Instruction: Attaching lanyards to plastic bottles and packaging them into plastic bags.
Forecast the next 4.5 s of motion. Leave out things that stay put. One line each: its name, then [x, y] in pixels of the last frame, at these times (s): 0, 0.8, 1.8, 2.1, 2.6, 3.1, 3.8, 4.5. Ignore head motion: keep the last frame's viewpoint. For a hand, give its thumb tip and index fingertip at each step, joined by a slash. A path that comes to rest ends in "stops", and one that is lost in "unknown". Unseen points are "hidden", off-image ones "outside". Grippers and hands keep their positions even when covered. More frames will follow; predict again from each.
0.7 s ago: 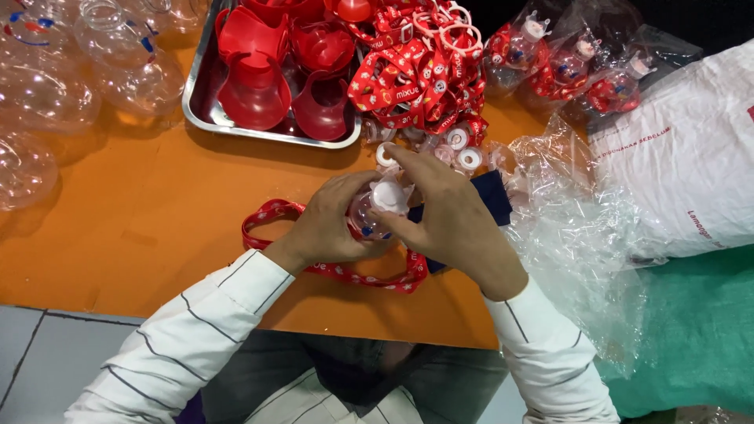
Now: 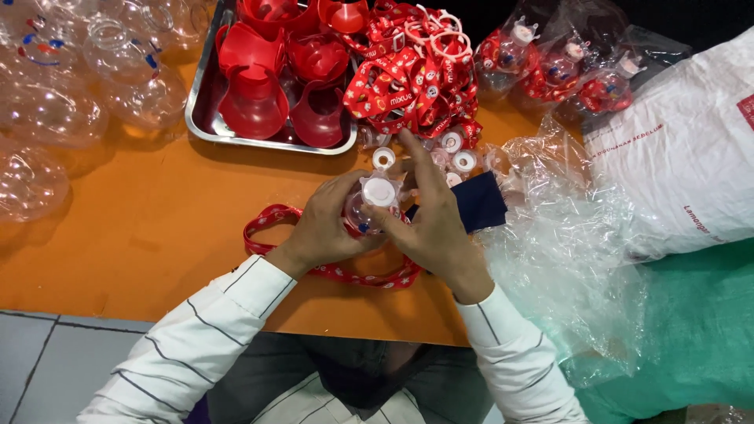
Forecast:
clear plastic bag: hidden hidden hidden hidden [649, 221] [427, 297] [342, 284] [337, 272]
left hand: [387, 236]/[373, 175] [379, 281]/[340, 210] [361, 318]/[339, 276] [384, 319]/[388, 303] [433, 324]/[434, 314] [386, 312]/[390, 300] [248, 270]/[256, 265] [251, 258]/[263, 266]
right hand: [367, 204]/[403, 128] [391, 308]/[434, 270] [554, 261]/[604, 232] [603, 214]/[647, 193] [696, 248]/[700, 242] [478, 328]/[492, 350] [463, 312]/[449, 295] [434, 242]/[442, 214]

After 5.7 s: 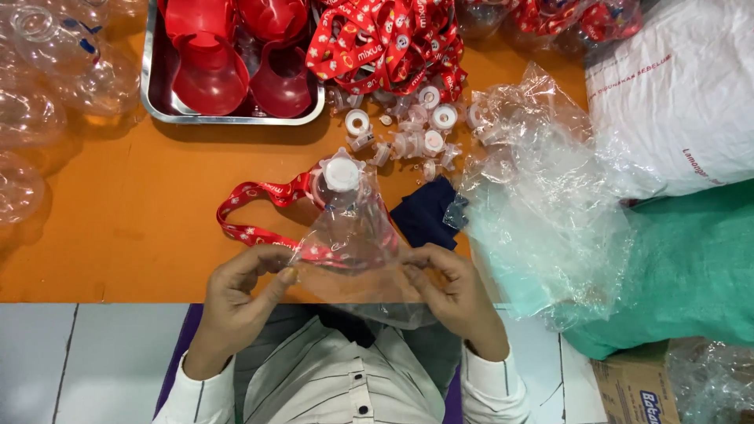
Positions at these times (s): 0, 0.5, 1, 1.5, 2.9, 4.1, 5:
clear plastic bag: [357, 257] [387, 283] [362, 178] outside [308, 34] [346, 16] [327, 57]
left hand: [294, 274]/[297, 259] [330, 263]/[340, 250] [314, 182]/[322, 173] [236, 9]/outside [258, 51]/[260, 30] [280, 84]/[287, 75] [278, 78]/[282, 58]
right hand: [407, 270]/[396, 263] [427, 218]/[413, 220] [452, 133]/[424, 94] [406, 34]/[361, 36] [389, 83]/[387, 80] [387, 85]/[381, 81] [359, 95]/[358, 85]

